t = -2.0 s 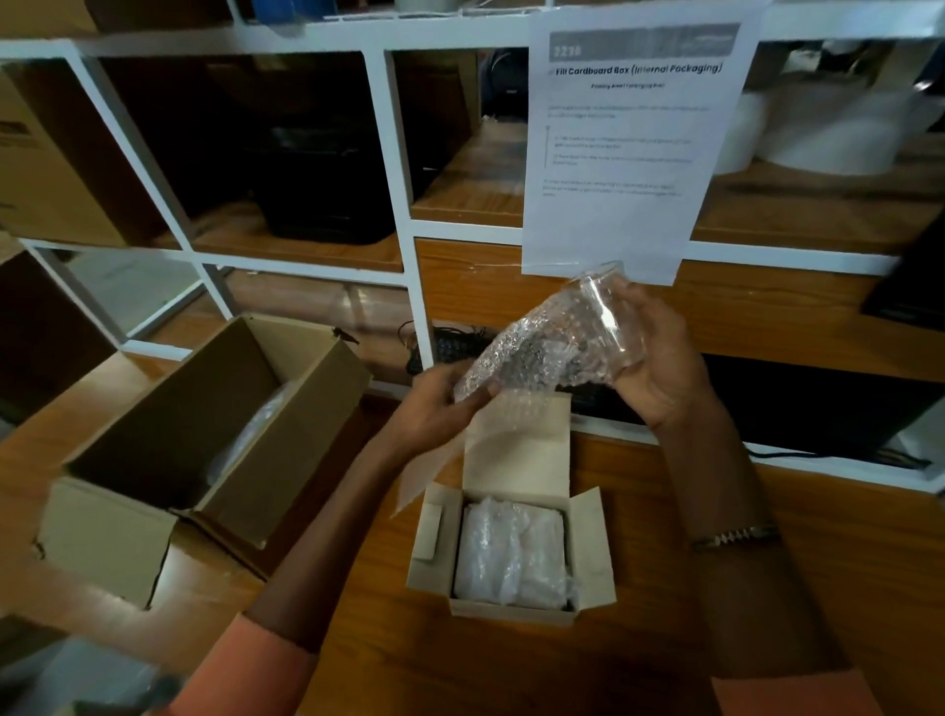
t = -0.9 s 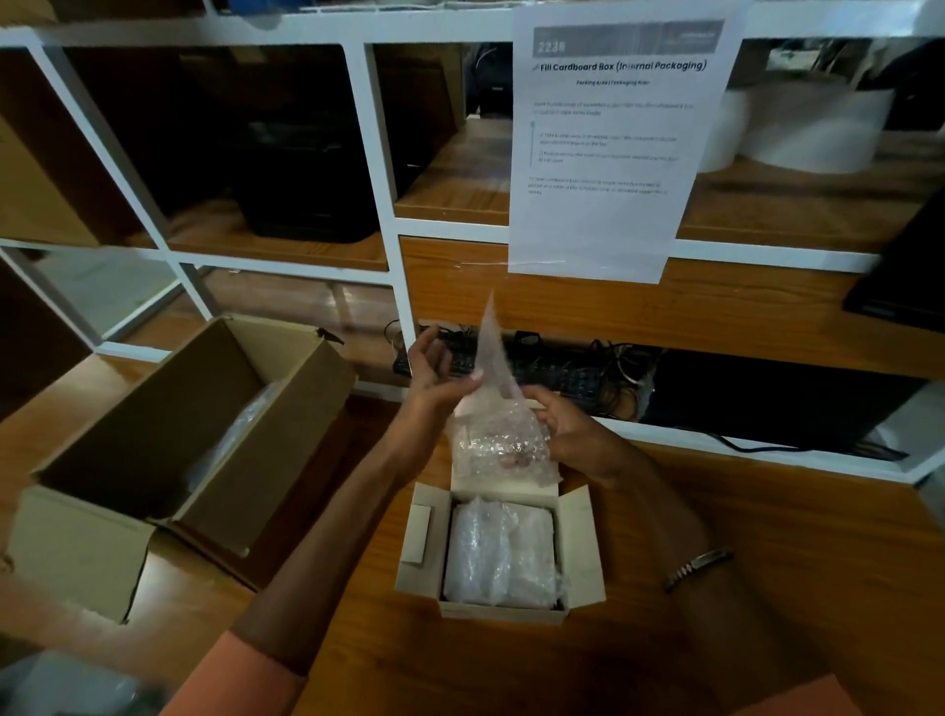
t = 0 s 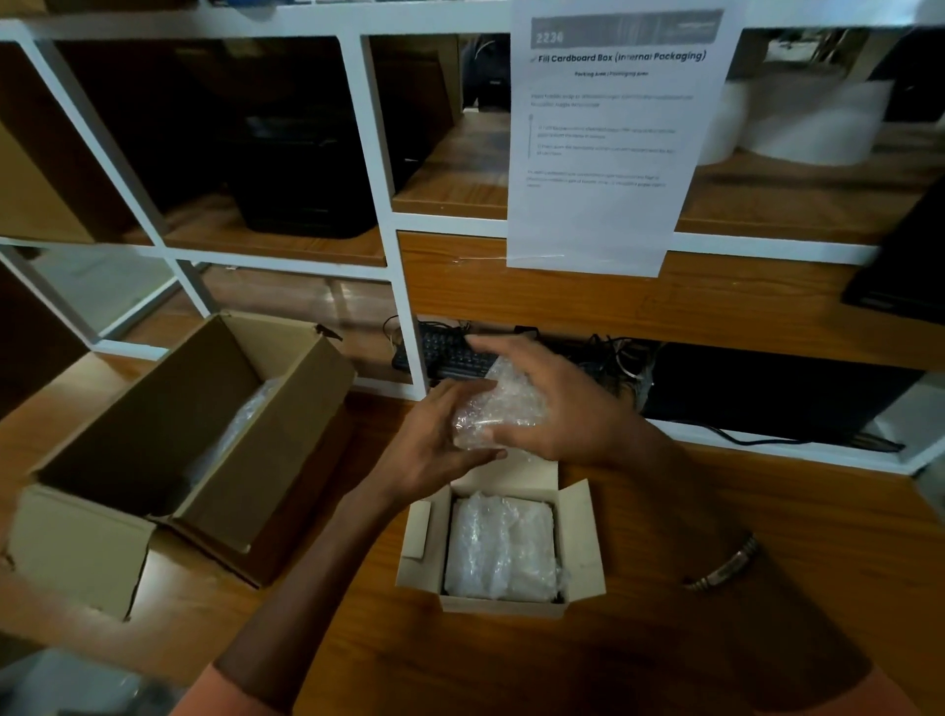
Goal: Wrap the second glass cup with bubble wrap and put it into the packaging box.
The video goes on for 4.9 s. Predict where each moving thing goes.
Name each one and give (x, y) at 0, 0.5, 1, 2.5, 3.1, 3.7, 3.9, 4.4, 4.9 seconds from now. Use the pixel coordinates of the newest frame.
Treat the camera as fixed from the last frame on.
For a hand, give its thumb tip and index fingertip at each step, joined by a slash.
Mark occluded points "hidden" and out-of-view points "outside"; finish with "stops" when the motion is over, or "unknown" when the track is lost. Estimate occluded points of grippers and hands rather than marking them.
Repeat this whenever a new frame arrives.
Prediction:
clear glass cup: (496, 418) (492, 404) (498, 396) (512, 522) (501, 538) (499, 527) stops
bubble wrap sheet: (498, 409) (493, 416) (498, 398) (511, 531) (503, 554) (502, 540) stops
left hand: (508, 447)/(491, 381) (499, 443)/(480, 350) (482, 415)/(483, 370) (479, 530)/(486, 486) (486, 526)/(487, 503) (497, 554)/(491, 506) (481, 572)/(479, 499) (484, 557)/(478, 489) (474, 570)/(475, 501)
right hand: (487, 431)/(474, 336) (491, 423)/(487, 376) (510, 385)/(493, 351) (525, 546)/(547, 500) (546, 536)/(495, 525) (511, 529)/(517, 489) (496, 559)/(510, 498) (522, 565)/(511, 511) (516, 567)/(514, 513)

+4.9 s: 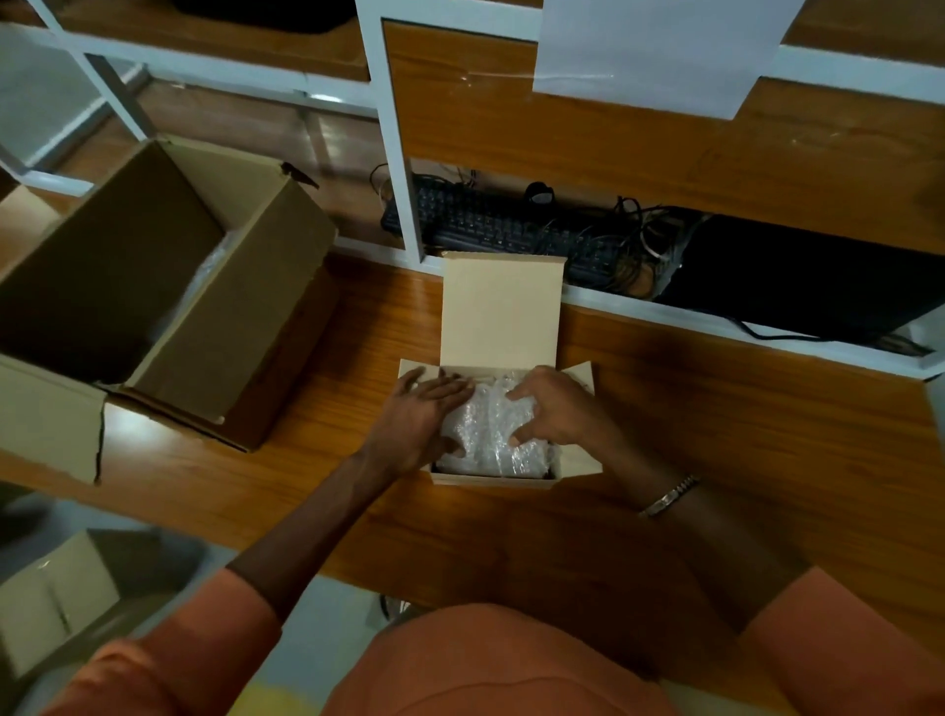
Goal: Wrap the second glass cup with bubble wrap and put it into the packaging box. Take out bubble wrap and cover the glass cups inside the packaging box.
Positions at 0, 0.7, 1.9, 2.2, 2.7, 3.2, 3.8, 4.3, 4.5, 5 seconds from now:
bubble wrap sheet: hidden hidden (183, 304) (92, 227) (313, 200) (494, 372) (471, 390) (490, 378) (481, 390) (450, 417)
left hand: (466, 449)/(470, 383) (467, 447)/(472, 385) (109, 305)/(84, 271) (55, 252)/(47, 222) (198, 180)/(230, 200) (430, 333)/(438, 320) (392, 343)/(422, 314) (360, 328)/(378, 326) (382, 334)/(403, 335) (418, 380)/(404, 361)
right hand: (509, 450)/(510, 397) (511, 451)/(510, 395) (221, 298)/(193, 272) (111, 201)/(127, 195) (329, 154)/(345, 181) (523, 377)/(535, 379) (499, 331)/(489, 328) (632, 314)/(622, 318) (599, 285)/(591, 287) (483, 343)/(483, 351)

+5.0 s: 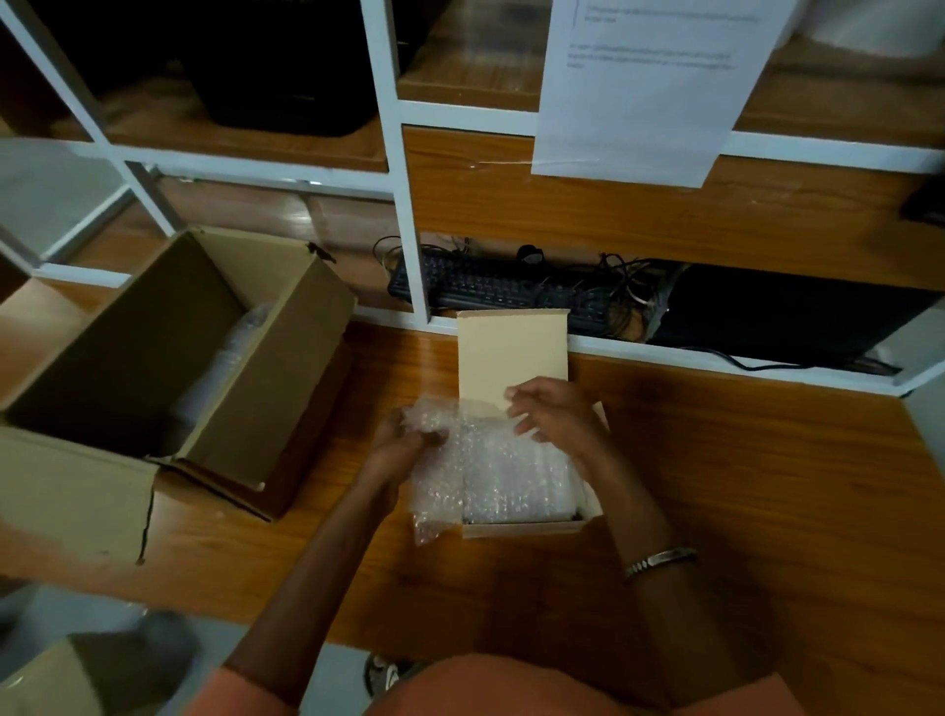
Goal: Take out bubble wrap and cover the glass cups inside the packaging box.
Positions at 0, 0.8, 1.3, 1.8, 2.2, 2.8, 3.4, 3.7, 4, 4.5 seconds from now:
bubble wrap sheet: (480, 465) (510, 463) (498, 464) (401, 383) (516, 452) (527, 469) (518, 475) stops
left hand: (446, 431)/(429, 415) (455, 431)/(449, 420) (442, 438)/(431, 420) (401, 372)/(404, 343) (462, 440)/(458, 423) (481, 447)/(449, 395) (474, 495)/(480, 426) (481, 495)/(477, 431) (487, 504)/(490, 422) (481, 507)/(487, 434)
right hand: (506, 391)/(506, 398) (595, 445)/(599, 403) (585, 435)/(600, 397) (530, 453)/(515, 445) (545, 432)/(545, 422) (570, 452)/(597, 405) (573, 499)/(544, 424) (564, 499)/(540, 423) (554, 506)/(547, 432) (573, 502)/(563, 453)

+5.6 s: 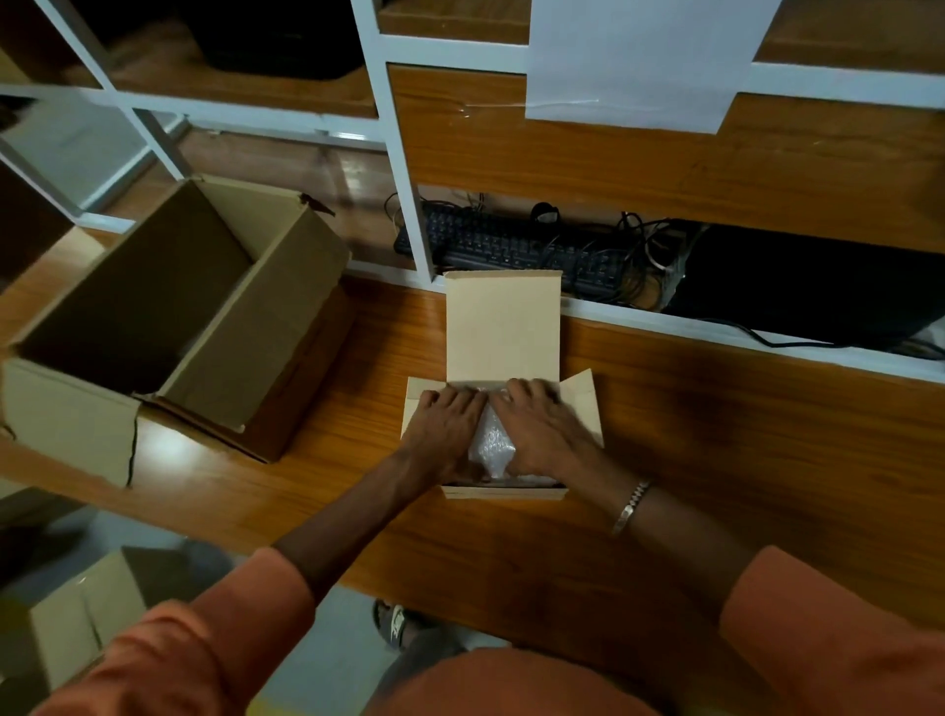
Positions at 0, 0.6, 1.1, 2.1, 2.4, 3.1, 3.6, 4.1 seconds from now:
bubble wrap sheet: hidden hidden hidden (229, 294) (243, 305) (283, 166) (472, 391) (501, 405)
left hand: (492, 482)/(476, 395) (454, 466)/(459, 395) (464, 438)/(470, 378) (118, 340)/(97, 292) (124, 333)/(104, 290) (306, 220)/(317, 219) (421, 386)/(414, 386) (488, 385)/(489, 388)
right hand: (504, 481)/(497, 397) (530, 474)/(531, 383) (522, 451)/(531, 374) (235, 275)/(228, 254) (242, 288)/(245, 271) (332, 119)/(324, 146) (569, 362)/(569, 362) (552, 386)/(549, 376)

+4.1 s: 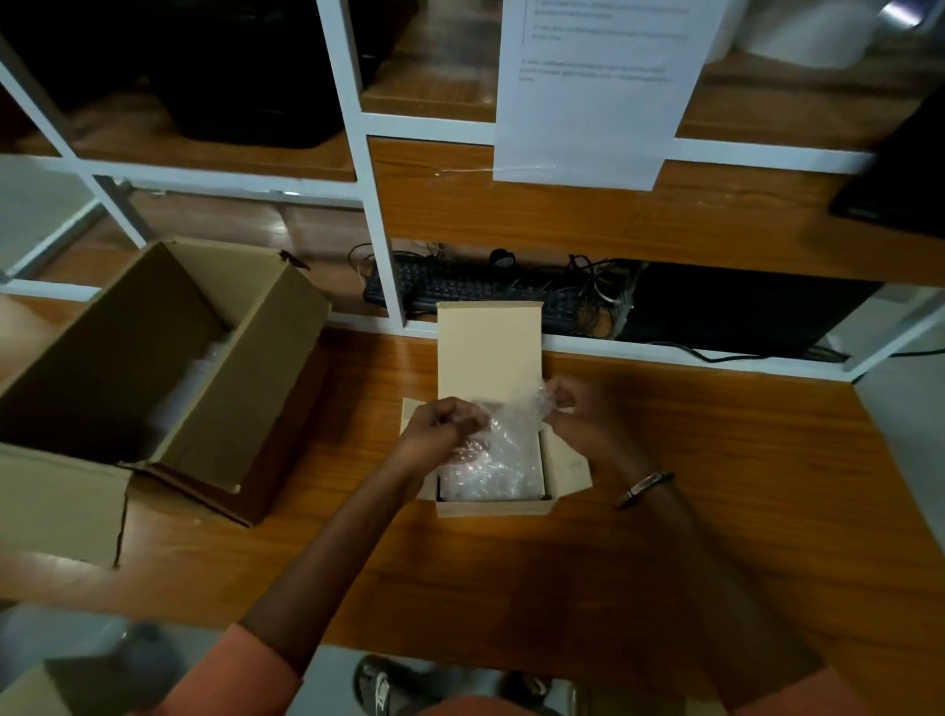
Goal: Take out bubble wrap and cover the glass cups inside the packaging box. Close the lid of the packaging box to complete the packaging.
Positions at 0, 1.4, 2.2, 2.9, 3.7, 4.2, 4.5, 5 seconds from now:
bubble wrap sheet: (498, 435) (496, 440) (487, 446) (493, 445) (511, 455) stops
left hand: (482, 418)/(483, 421) (489, 451)/(479, 417) (462, 479)/(464, 403) (459, 480)/(456, 387) (426, 428)/(410, 421) (472, 460)/(440, 419) (470, 459)/(432, 427) (444, 463)/(428, 452)
right hand: (539, 413)/(538, 405) (522, 464)/(525, 450) (539, 456)/(522, 421) (536, 483)/(527, 409) (543, 415)/(557, 397) (516, 456)/(540, 400) (516, 445)/(533, 373) (540, 458)/(526, 403)

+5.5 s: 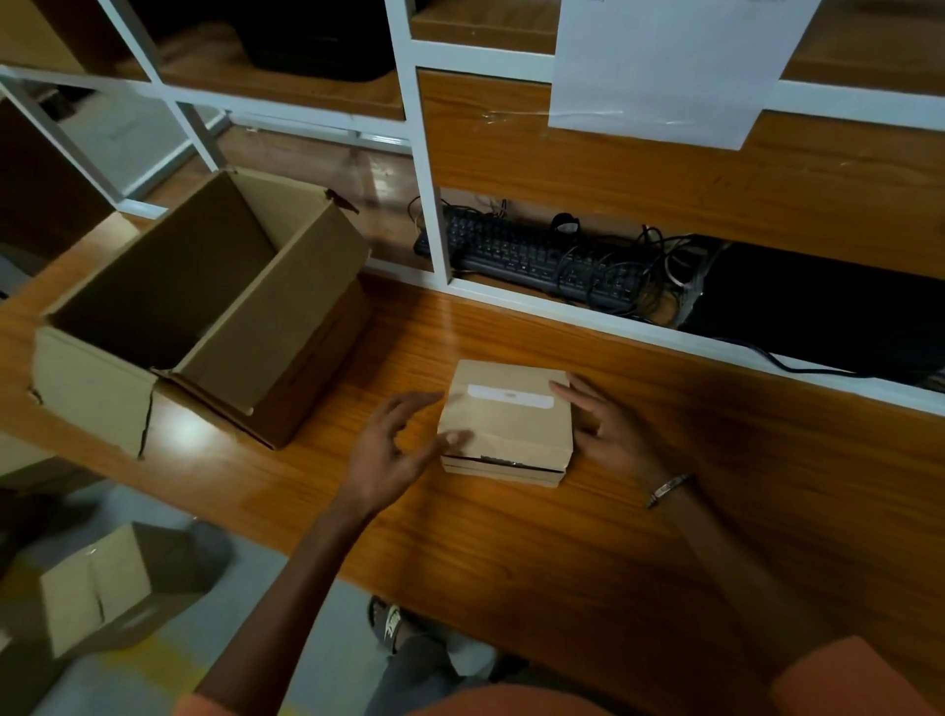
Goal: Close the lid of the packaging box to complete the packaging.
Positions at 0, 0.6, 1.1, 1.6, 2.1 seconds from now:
small cardboard box with hinged lid: (506, 422) (509, 420) (509, 417) (509, 413) (503, 368)
left hand: (454, 433)/(438, 393) (462, 446)/(464, 412) (458, 454)/(464, 422) (454, 461)/(460, 422) (447, 409)/(457, 372)
right hand: (565, 434)/(552, 383) (549, 469)/(543, 400) (545, 464)/(536, 420) (537, 464)/(527, 424) (523, 414)/(524, 370)

